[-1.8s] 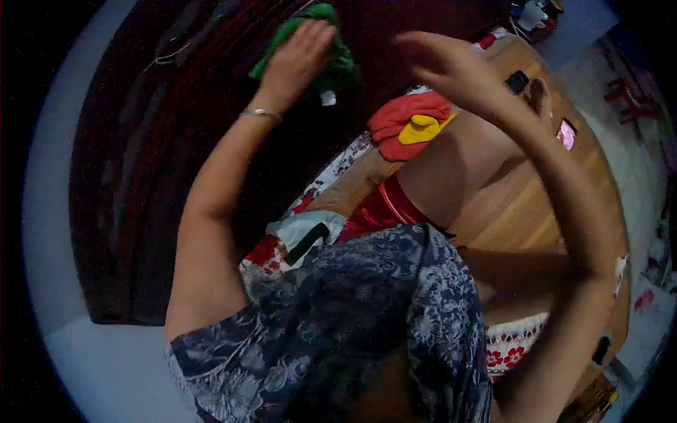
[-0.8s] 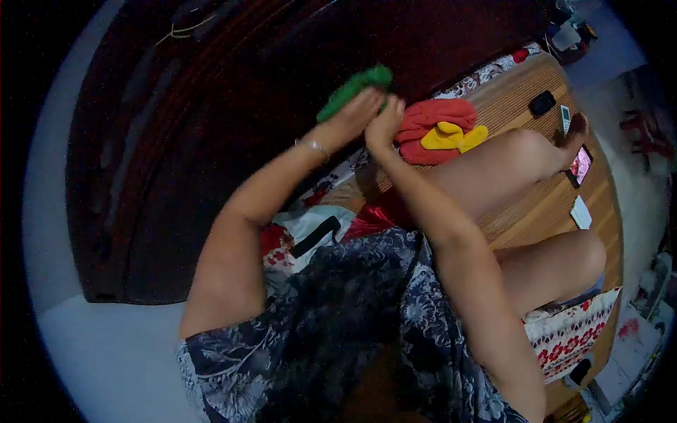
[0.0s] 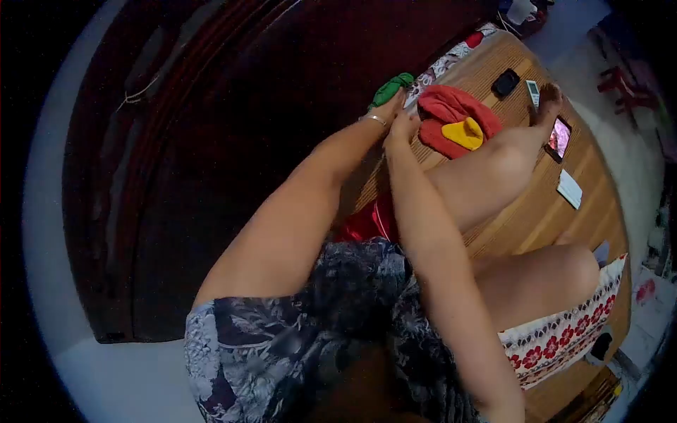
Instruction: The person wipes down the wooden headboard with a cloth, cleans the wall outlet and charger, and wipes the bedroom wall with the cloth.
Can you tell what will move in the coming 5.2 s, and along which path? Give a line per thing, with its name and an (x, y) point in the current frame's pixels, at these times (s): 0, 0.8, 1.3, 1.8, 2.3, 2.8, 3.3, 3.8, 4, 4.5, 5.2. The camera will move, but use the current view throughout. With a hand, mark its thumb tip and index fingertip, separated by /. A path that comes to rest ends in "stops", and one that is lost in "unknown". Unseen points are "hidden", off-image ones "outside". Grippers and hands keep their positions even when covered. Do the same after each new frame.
green cloth: (391, 89) (280, 203) (297, 170) (201, 135) (190, 79) outside (333, 27) (352, 15) outside outside (414, 35)
left hand: (402, 116)/(413, 103) (286, 228)/(289, 206) (317, 177)/(324, 154) (205, 151)/(201, 133) (207, 111)/(191, 100) outside (331, 60)/(350, 34) (364, 36)/(382, 13) outside (464, 10)/(476, 7) (429, 50)/(432, 50)
right hand: (404, 100)/(405, 100) (293, 199)/(290, 200) (330, 149)/(327, 151) (224, 136)/(226, 131) (203, 105)/(185, 88) outside (346, 50)/(351, 34) (385, 29)/(381, 15) outside (462, 25)/(469, 22) (414, 55)/(415, 65)

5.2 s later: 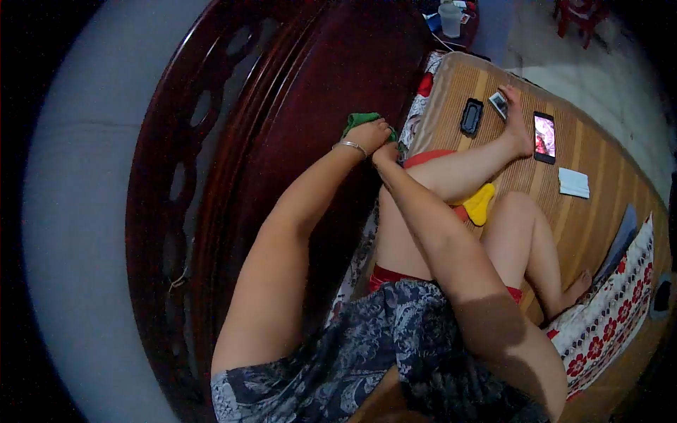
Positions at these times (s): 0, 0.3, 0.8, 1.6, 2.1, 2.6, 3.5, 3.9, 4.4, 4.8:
green cloth: (368, 124) (334, 167) (264, 154) (286, 157) (196, 121) (214, 101) outside outside outside outside
left hand: (382, 140)/(385, 136) (348, 190)/(354, 183) (266, 171)/(280, 143) (262, 177)/(288, 147) (188, 161)/(175, 137) (203, 135)/(198, 105) outside outside outside outside
right hand: (379, 139)/(386, 144) (354, 187)/(364, 184) (300, 144)/(298, 127) (354, 154)/(347, 156) (219, 81)/(197, 69) (230, 101)/(215, 89) outside outside outside outside

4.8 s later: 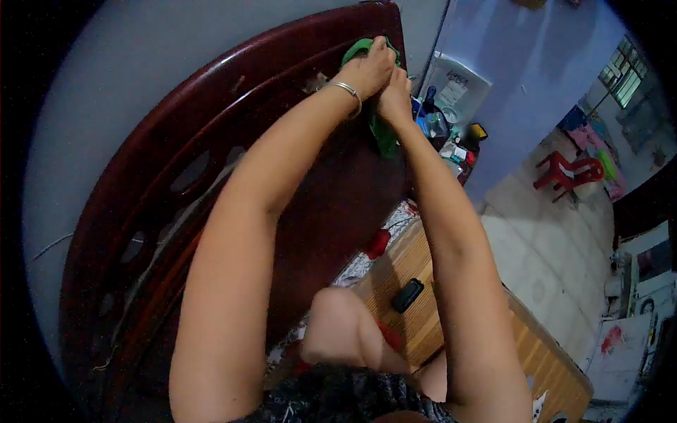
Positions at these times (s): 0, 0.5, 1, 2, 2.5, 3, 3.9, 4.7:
green cloth: (376, 74) (377, 88) (384, 110) (256, 254) (133, 365) (82, 331) (149, 166) (310, 46)
left hand: (383, 67)/(379, 58) (381, 75)/(382, 71) (394, 96)/(396, 89) (226, 256)/(228, 238) (128, 375)/(109, 364) (80, 334)/(58, 324) (134, 174)/(122, 138) (299, 36)/(300, 24)
right hand: (379, 79)/(384, 62) (384, 96)/(394, 74) (382, 129)/(389, 116) (270, 273)/(277, 246) (166, 358)/(155, 351) (93, 317)/(72, 313) (187, 135)/(167, 106) (335, 29)/(336, 13)

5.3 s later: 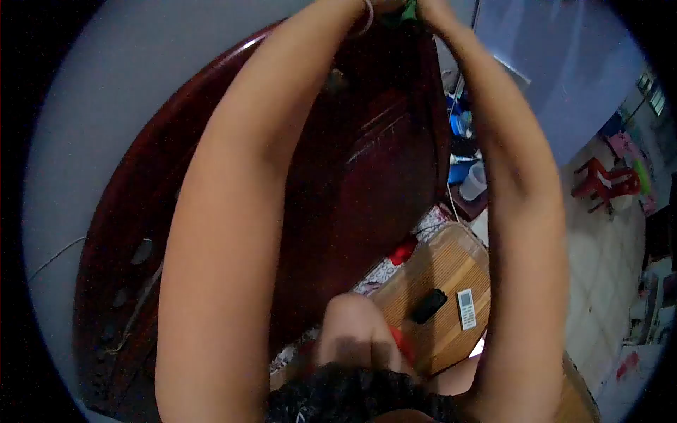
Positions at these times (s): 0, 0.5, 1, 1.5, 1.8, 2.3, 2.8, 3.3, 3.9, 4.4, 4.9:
green cloth: (402, 13) (420, 58) (431, 96) (444, 156) (445, 182) (433, 189) (417, 103) (375, 132) (390, 123) (399, 118) (391, 127)

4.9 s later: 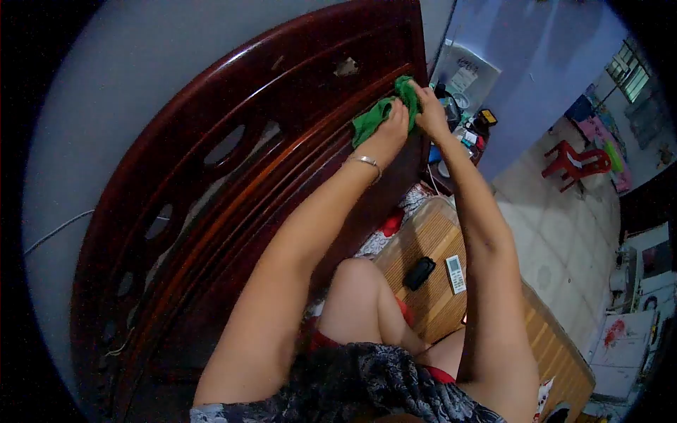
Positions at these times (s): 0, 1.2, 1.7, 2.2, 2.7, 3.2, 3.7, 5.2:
green cloth: (388, 108) (354, 114) (230, 239) (249, 226) (368, 109) (392, 72) (394, 86) (328, 253)
left hand: (395, 128)/(399, 107) (352, 131)/(349, 115) (229, 253)/(218, 230) (232, 257)/(225, 232) (355, 128)/(360, 111) (389, 98)/(393, 80) (395, 109)/(405, 93) (295, 224)/(315, 209)
right hand: (418, 114)/(408, 83) (386, 113)/(376, 76) (269, 228)/(238, 192) (301, 198)/(274, 165) (402, 104)/(398, 71) (411, 69)/(411, 45) (418, 92)/(415, 75) (474, 311)/(490, 300)

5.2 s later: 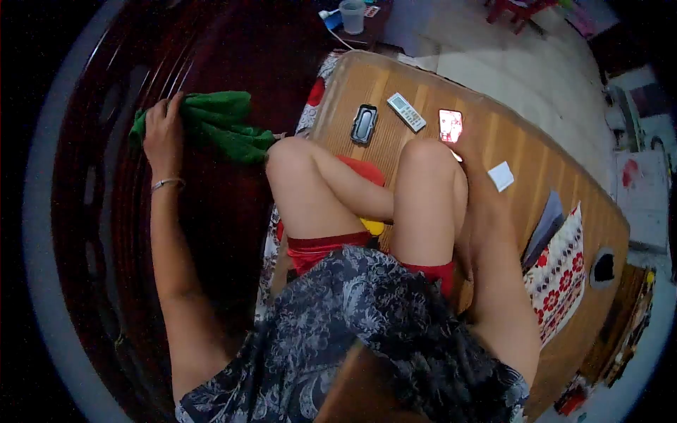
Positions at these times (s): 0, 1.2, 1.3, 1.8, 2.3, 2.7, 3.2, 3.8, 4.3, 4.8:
green cloth: (212, 122) (220, 119) (219, 119) (219, 117) (209, 120) (203, 125) (204, 127) (219, 124) (219, 147) (226, 90)
smartphone with lit screen: (451, 129) (453, 133) (451, 128) (513, 178) (520, 182) stops
white remote control: (406, 111) (406, 111) (406, 111) (406, 111) (416, 110) (441, 132) (471, 161) (502, 197) hidden hidden
small black case: (364, 124) (364, 124) (364, 124) (364, 124) (364, 124) (366, 124) (510, 124) hidden hidden hidden
left hand: (171, 114)/(179, 93) (177, 113)/(182, 93) (176, 112)/(182, 93) (177, 113)/(183, 93) (177, 114)/(182, 95) (177, 116)/(179, 98) (181, 116)/(181, 96) (176, 134)/(184, 108) (168, 159)/(184, 132) (190, 87)/(204, 57)
right hand: (442, 141)/(456, 125) (448, 152)/(469, 132) (438, 145)/(464, 121) (495, 177)/(513, 166) (419, 125)/(424, 106) (387, 119)/(380, 108) (506, 142)/(510, 118) (456, 240)/(460, 234) (483, 199)/(482, 194) (501, 150)/(496, 145)

